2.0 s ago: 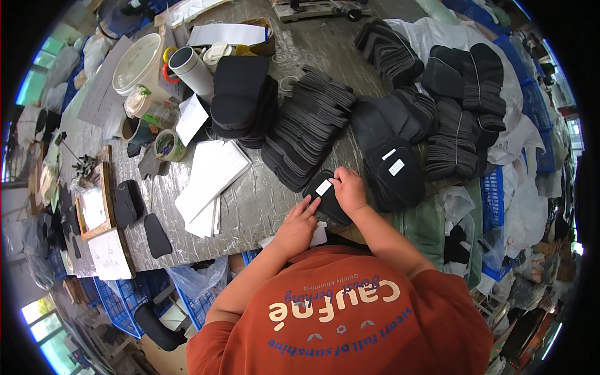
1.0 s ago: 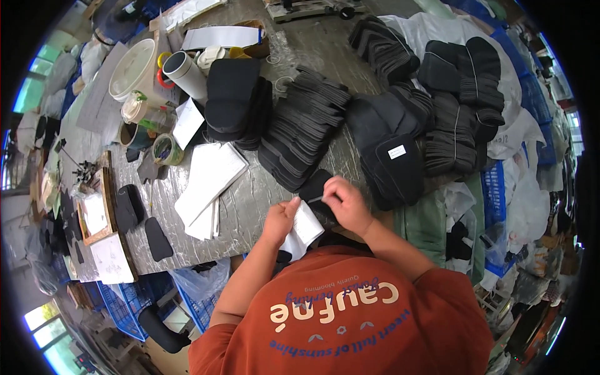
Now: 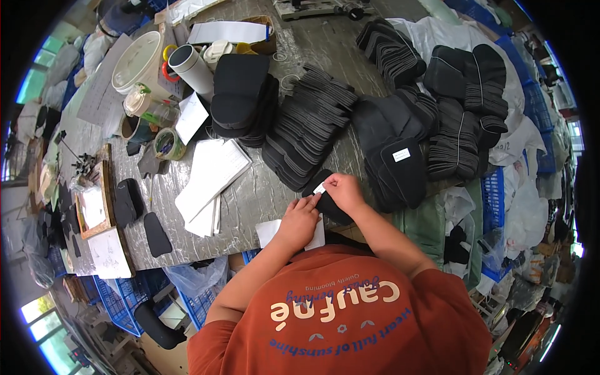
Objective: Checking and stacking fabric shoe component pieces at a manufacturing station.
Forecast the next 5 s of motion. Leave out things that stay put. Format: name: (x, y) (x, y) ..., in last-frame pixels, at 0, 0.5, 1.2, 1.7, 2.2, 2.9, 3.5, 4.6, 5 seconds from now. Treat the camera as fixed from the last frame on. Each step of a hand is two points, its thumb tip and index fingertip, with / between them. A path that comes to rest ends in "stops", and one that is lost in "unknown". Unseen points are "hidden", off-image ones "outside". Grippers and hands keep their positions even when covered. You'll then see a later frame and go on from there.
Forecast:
white label backing sheet: (291, 233) (293, 230) (304, 215) (303, 211) (304, 217) (280, 230) (281, 231) (292, 231) (290, 220)
black fabric shoe piece: (331, 199) (338, 203) (387, 175) (405, 172) (405, 172) (405, 172) (405, 172) hidden hidden
black fabric shoe piece: hidden hidden (330, 196) (330, 196) (330, 196) (330, 196) (330, 196) (386, 177) (406, 162)
small white label: (320, 189) (320, 186) (372, 158) (403, 158) (403, 158) (403, 158) (403, 158) hidden hidden
small white label: hidden hidden hidden hidden (321, 199) (323, 194) (321, 191) (381, 161) (405, 146)
left hand: (316, 220)/(313, 214) (311, 219)/(309, 211) (301, 201)/(298, 199) (294, 178)/(290, 185) (302, 199)/(297, 202) (315, 223)/(313, 217) (316, 222)/(314, 215) (296, 218)/(293, 215) (283, 198)/(283, 200)
right hand: (324, 184)/(326, 186) (324, 181)/(331, 177) (369, 150)/(378, 149) (308, 204)/(313, 187) (316, 208)/(320, 203) (326, 190)/(326, 189) (325, 188)/(326, 185) (393, 157)/(401, 151) (305, 186)/(302, 161)

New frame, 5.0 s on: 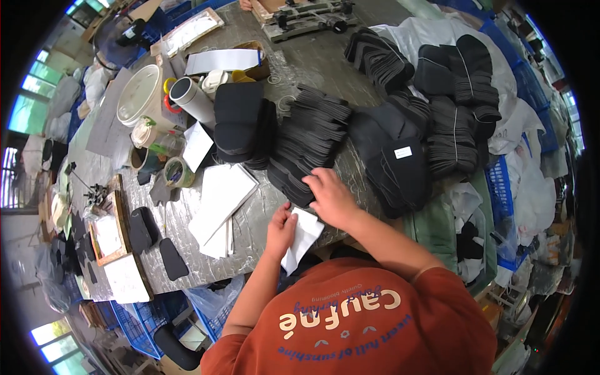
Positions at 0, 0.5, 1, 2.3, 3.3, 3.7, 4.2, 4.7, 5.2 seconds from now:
white label backing sheet: (302, 237) (297, 217) (292, 236) (281, 254) (267, 251) (267, 253) (288, 255) (311, 244) (296, 249)
small stack of unlabelled black fabric pieces: (294, 183) (301, 168) (318, 205) (330, 219) stops
black fabric shoe piece: hidden hidden hidden (332, 219) (332, 219) (332, 219) (339, 214) (403, 172) (403, 172)
small white label: hidden hidden hidden (338, 196) (323, 210) (322, 208) (333, 199) (398, 161) (398, 161)
small white label: hidden hidden hidden hidden hidden hidden hidden (315, 219) (326, 202)
left hand: (293, 217)/(293, 219) (289, 197)/(296, 195) (285, 217)/(284, 221) (308, 245)/(304, 239) (315, 243)/(312, 235) (314, 242)/(312, 234) (310, 247)/(306, 244) (304, 221)/(303, 226) (306, 235)/(303, 231)
right hand: (312, 203)/(306, 179) (319, 183)/(311, 159) (341, 210)/(325, 185) (343, 192)/(345, 191) (327, 206)/(329, 204) (327, 203)/(335, 194) (340, 193)/(348, 190) (344, 203)/(347, 196) (332, 199)/(334, 198)

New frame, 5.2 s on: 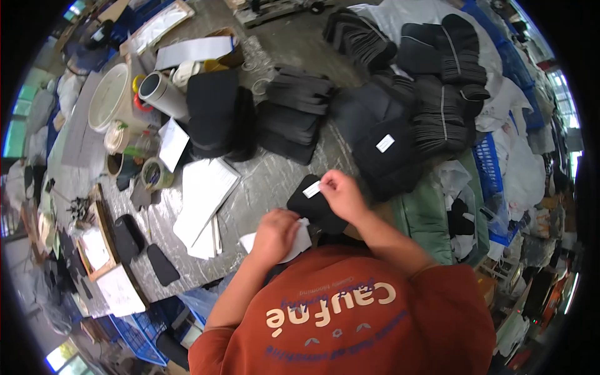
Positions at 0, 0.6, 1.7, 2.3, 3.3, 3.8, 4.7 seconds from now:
white label backing sheet: (286, 241) (260, 244) (271, 249) (303, 237) (283, 242) (282, 241) (298, 235)
black fabric shoe piece: (317, 203) (317, 203) (320, 203) (392, 153) (392, 153) (392, 153) hidden
small white label: (312, 189) (308, 197) (310, 192) (386, 142) (386, 142) (386, 142) hidden
small white label: hidden hidden hidden (305, 207) (307, 195) (307, 194) (376, 142)
left hand: (295, 226)/(292, 222) (303, 232)/(300, 228) (299, 234)/(299, 233) (297, 215)/(294, 219) (304, 232)/(301, 226) (305, 231)/(302, 225) (288, 222)/(286, 220)
right hand: (319, 186)/(320, 185) (311, 194)/(315, 193) (319, 183)/(326, 181) (329, 190)/(330, 185) (312, 192)/(313, 191) (312, 191)/(314, 182) (315, 173)/(323, 177)

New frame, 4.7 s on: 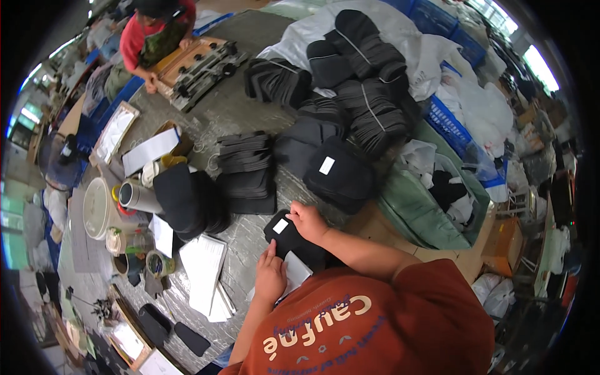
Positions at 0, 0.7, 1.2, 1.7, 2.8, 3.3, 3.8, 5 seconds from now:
white label backing sheet: (293, 274) (327, 235) (461, 180) (465, 179) hidden hidden hidden hidden
stack of labelled black fabric pieces: (340, 176) (340, 176) (340, 176) (326, 188) (305, 218) (312, 221) (315, 225) (308, 222)
small stack of unlabelled black fabric pieces: (292, 242) (291, 228) (250, 262) (249, 268) stops
black fabric shoe piece: (292, 237) (332, 169) (332, 169) (324, 173) hidden hidden hidden hidden
left hand: (283, 266)/(280, 265) (306, 237)/(304, 233) (287, 256)/(282, 251) (292, 198)/(302, 196) (290, 226)/(270, 210) (281, 224)/(271, 221) (286, 227)/(280, 221) (275, 238)/(272, 232)
right hand: (287, 215)/(294, 216) (325, 223)/(317, 208) (465, 176)/(472, 172) (327, 183)/(322, 170) (319, 232)/(321, 186) (335, 223)/(318, 182) (335, 226)/(324, 191) (340, 228)/(321, 190)

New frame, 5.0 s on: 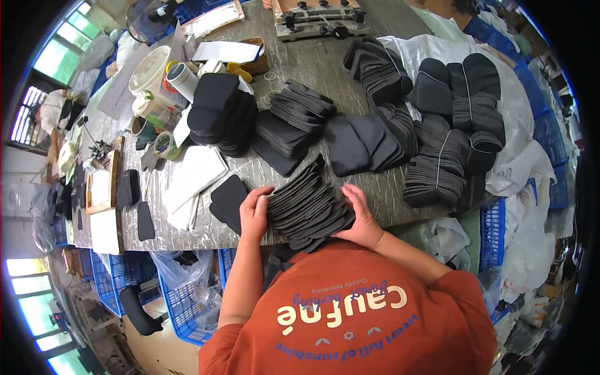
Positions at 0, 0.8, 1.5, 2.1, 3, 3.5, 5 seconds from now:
stack of labelled black fabric pieces: (307, 206) (297, 194) (307, 193) (310, 194) (300, 190) (304, 201) (309, 205)
left hand: (271, 197)/(274, 191) (293, 227)/(263, 203) (300, 230)/(291, 184) (306, 232)/(292, 180) (310, 229)/(301, 183) (279, 181)/(277, 174) (307, 218)/(283, 177)
right hand: (331, 235)/(342, 189) (316, 227)/(318, 176) (317, 223)/(327, 181) unknown

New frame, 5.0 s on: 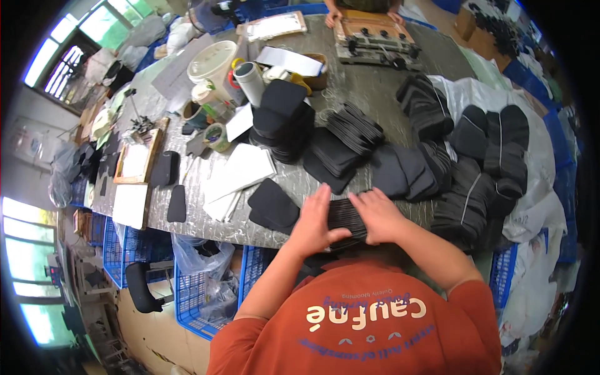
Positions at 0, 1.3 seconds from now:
stack of labelled black fabric pieces: (345, 221) (373, 177)
left hand: (343, 233)/(329, 191) (342, 184)/(348, 177)
right hand: (369, 237)/(353, 196) (398, 187)/(371, 182)

